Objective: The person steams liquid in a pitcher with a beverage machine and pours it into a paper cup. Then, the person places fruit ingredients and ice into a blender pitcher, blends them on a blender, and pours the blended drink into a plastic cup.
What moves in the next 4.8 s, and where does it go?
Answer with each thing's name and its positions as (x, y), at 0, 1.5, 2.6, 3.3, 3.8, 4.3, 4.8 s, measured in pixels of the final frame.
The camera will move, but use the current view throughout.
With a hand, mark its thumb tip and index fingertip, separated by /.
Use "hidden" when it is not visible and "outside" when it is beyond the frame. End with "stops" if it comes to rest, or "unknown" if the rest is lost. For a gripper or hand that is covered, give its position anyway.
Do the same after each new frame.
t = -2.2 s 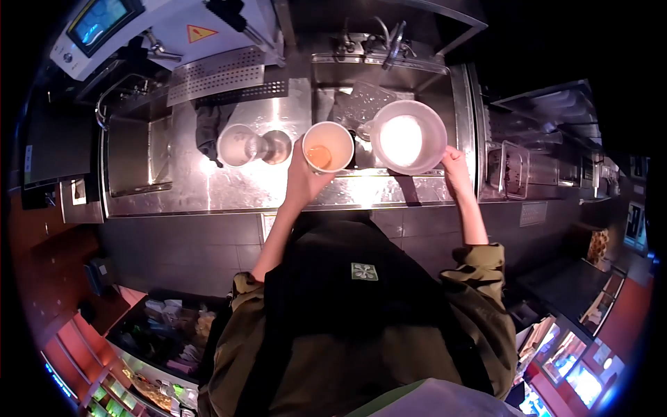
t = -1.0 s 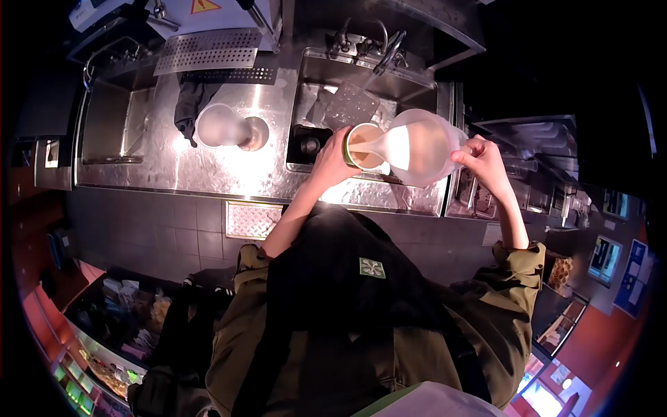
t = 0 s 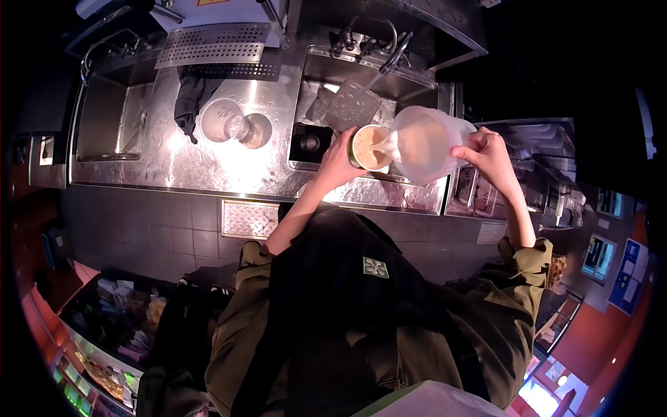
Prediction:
green paper cup: (370, 148) (355, 145) (218, 299) outside outside outside outside
translucent plastic measuring pitcher: (428, 145) (436, 138) (276, 96) (263, 91) stops
left hand: (372, 167)/(358, 128) (366, 163)/(352, 122) (268, 238)/(220, 219) (238, 370)/(213, 383) (224, 415)/outside (220, 416)/outside (220, 415)/outside
right hand: (451, 156)/(474, 152) (468, 150)/(464, 155) (304, 104)/(296, 108) (315, 113)/(317, 116) (209, 284)/(208, 279) (181, 336)/(182, 334) (182, 345)/(182, 341)

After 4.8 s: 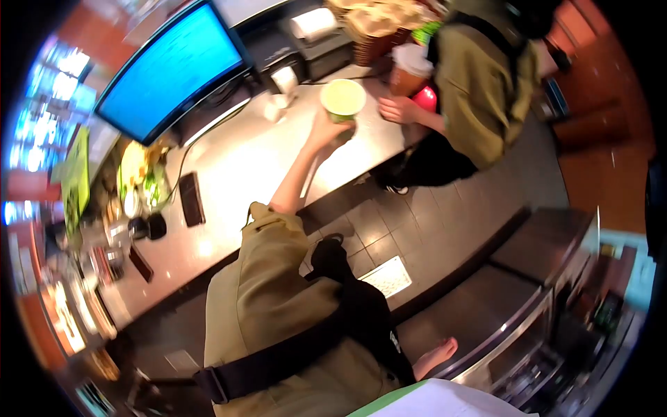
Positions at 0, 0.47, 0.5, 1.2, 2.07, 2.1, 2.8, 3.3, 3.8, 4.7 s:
green paper cup: (343, 100) (397, 200) (397, 200) hidden hidden hidden hidden hidden hidden hidden
left hand: (353, 125)/(336, 98) (422, 276)/(422, 264) (428, 293)/(430, 282) outside outside outside outside outside outside outside
right hand: (453, 341)/(452, 338) (410, 412)/(410, 411) (406, 416)/(407, 415) outside outside outside outside outside outside outside

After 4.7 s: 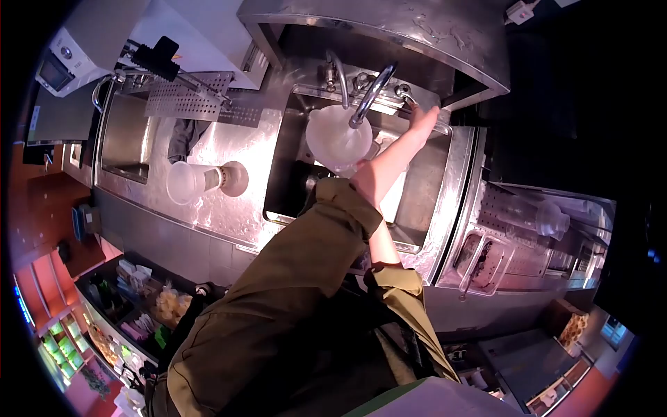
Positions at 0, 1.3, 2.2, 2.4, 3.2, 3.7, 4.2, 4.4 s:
translucent plastic measuring pitcher: (339, 138) (333, 137) (331, 160) (305, 157) (199, 90) (194, 84) (179, 91) (174, 86)
left hand: (435, 108)/(417, 102) (407, 101)/(407, 102) (434, 193)/(438, 194) (351, 300)/(371, 291) (105, 248)/(105, 232) unknown
right hand: (378, 188)/(370, 191) (381, 187)/(373, 190) (362, 178)/(354, 182) (338, 176)/(332, 180) (238, 106)/(235, 124) (230, 103)/(227, 117) (203, 99)/(199, 110) (193, 95)/(192, 105)

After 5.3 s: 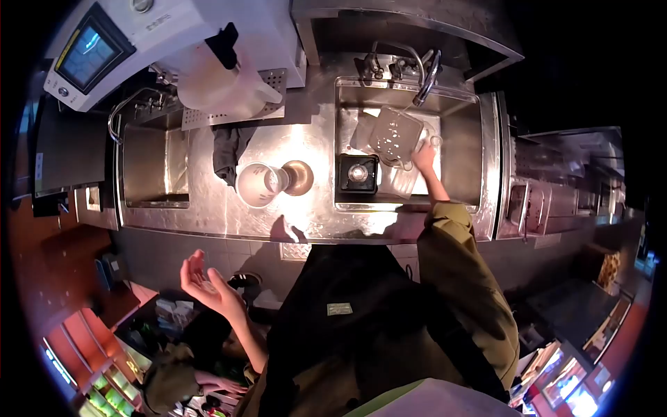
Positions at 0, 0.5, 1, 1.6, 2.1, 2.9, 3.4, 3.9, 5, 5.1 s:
tall clear plastic cup: (268, 182) (268, 182) (268, 182) (268, 182) (268, 182) (268, 182) (268, 182) (268, 182) (185, 200) (164, 196)
clear square blender pitcher: hidden hidden hidden hidden hidden (90, 171) (104, 180) (119, 201) (115, 254) (109, 234)
black square blender lid: hidden hidden hidden hidden hidden (55, 160) (68, 165) (99, 158) (189, 174) (189, 174)
left hand: (210, 268)/(187, 259) (281, 278)/(263, 266) (267, 268)/(256, 257) unknown
right hand: (411, 145)/(424, 138) (435, 80)/(438, 68) (425, 82)/(436, 75) (396, 193)/(413, 183) (72, 102)/(69, 90) (69, 178)/(80, 177) (87, 197)/(94, 205) (108, 232)/(118, 225) (121, 295)/(122, 304) (110, 268)/(111, 269)

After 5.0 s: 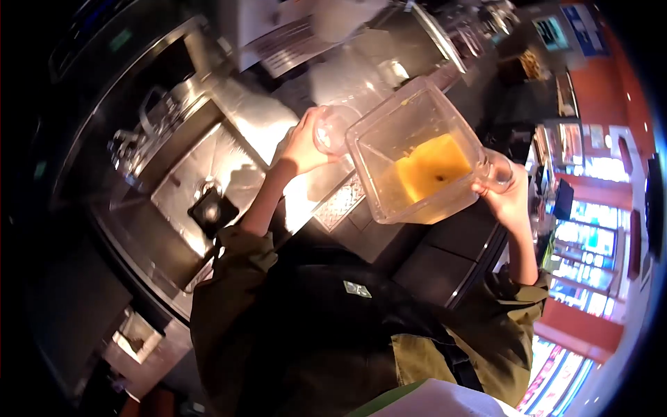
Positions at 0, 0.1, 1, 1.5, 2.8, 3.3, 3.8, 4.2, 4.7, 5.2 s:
tall clear plastic cup: (336, 131) (299, 152) (221, 198) (227, 198) (230, 195) (223, 196) (228, 189) (226, 190) (226, 188) (220, 188)
clear square blender pitcher: (419, 154) (373, 159) (210, 189) (212, 196) (193, 199) (197, 200) (188, 202) (186, 203) (182, 199) (191, 194)
left hand: (338, 154)/(326, 109) (299, 174)/(287, 130) (221, 218)/(198, 189) (232, 215)/(205, 186) (242, 206)/(208, 179) (235, 206)/(201, 182) (239, 201)/(205, 177) (236, 202)/(203, 179) (235, 198)/(201, 178) (230, 198)/(195, 179)
right hand: (468, 182)/(482, 178) (433, 177)/(442, 163) (251, 190)/(241, 178) (255, 199)/(244, 191) (225, 199)/(217, 189) (233, 193)/(225, 187) (218, 208)/(219, 193) (217, 195)/(214, 189) (210, 195)/(205, 187) (219, 182)/(219, 167)

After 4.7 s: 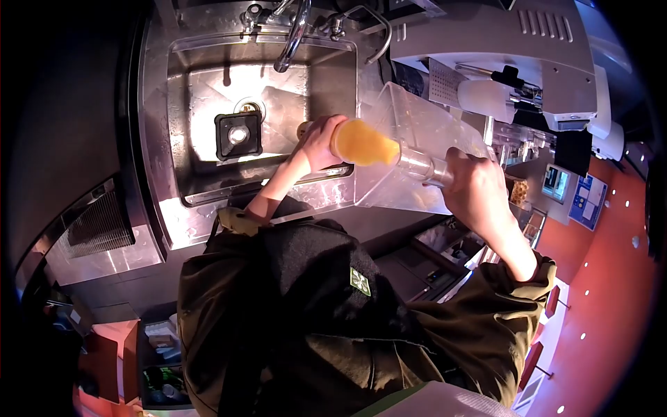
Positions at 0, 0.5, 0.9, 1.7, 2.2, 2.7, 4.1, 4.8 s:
tall clear plastic cup: (345, 141) (341, 137) (342, 135) (339, 131) (332, 108) (334, 107) (163, 196) (196, 202)
clear square blender pitcher: (419, 151) (414, 151) (420, 151) (420, 147) (417, 173) (388, 181) (302, 89) (261, 106)
left hand: (347, 155)/(345, 118) (345, 152)/(340, 114) (345, 150)/(340, 112) (341, 148)/(331, 109) (335, 127)/(314, 90) (335, 122)/(314, 86) (198, 198)/(136, 177) (226, 212)/(172, 183)
right hand: (446, 174)/(454, 169) (450, 170)/(464, 165) (460, 172)/(468, 168) (470, 174)/(482, 150) (463, 204)/(469, 202) (434, 206)/(443, 194) (342, 98)/(333, 104) (287, 93)/(292, 96)

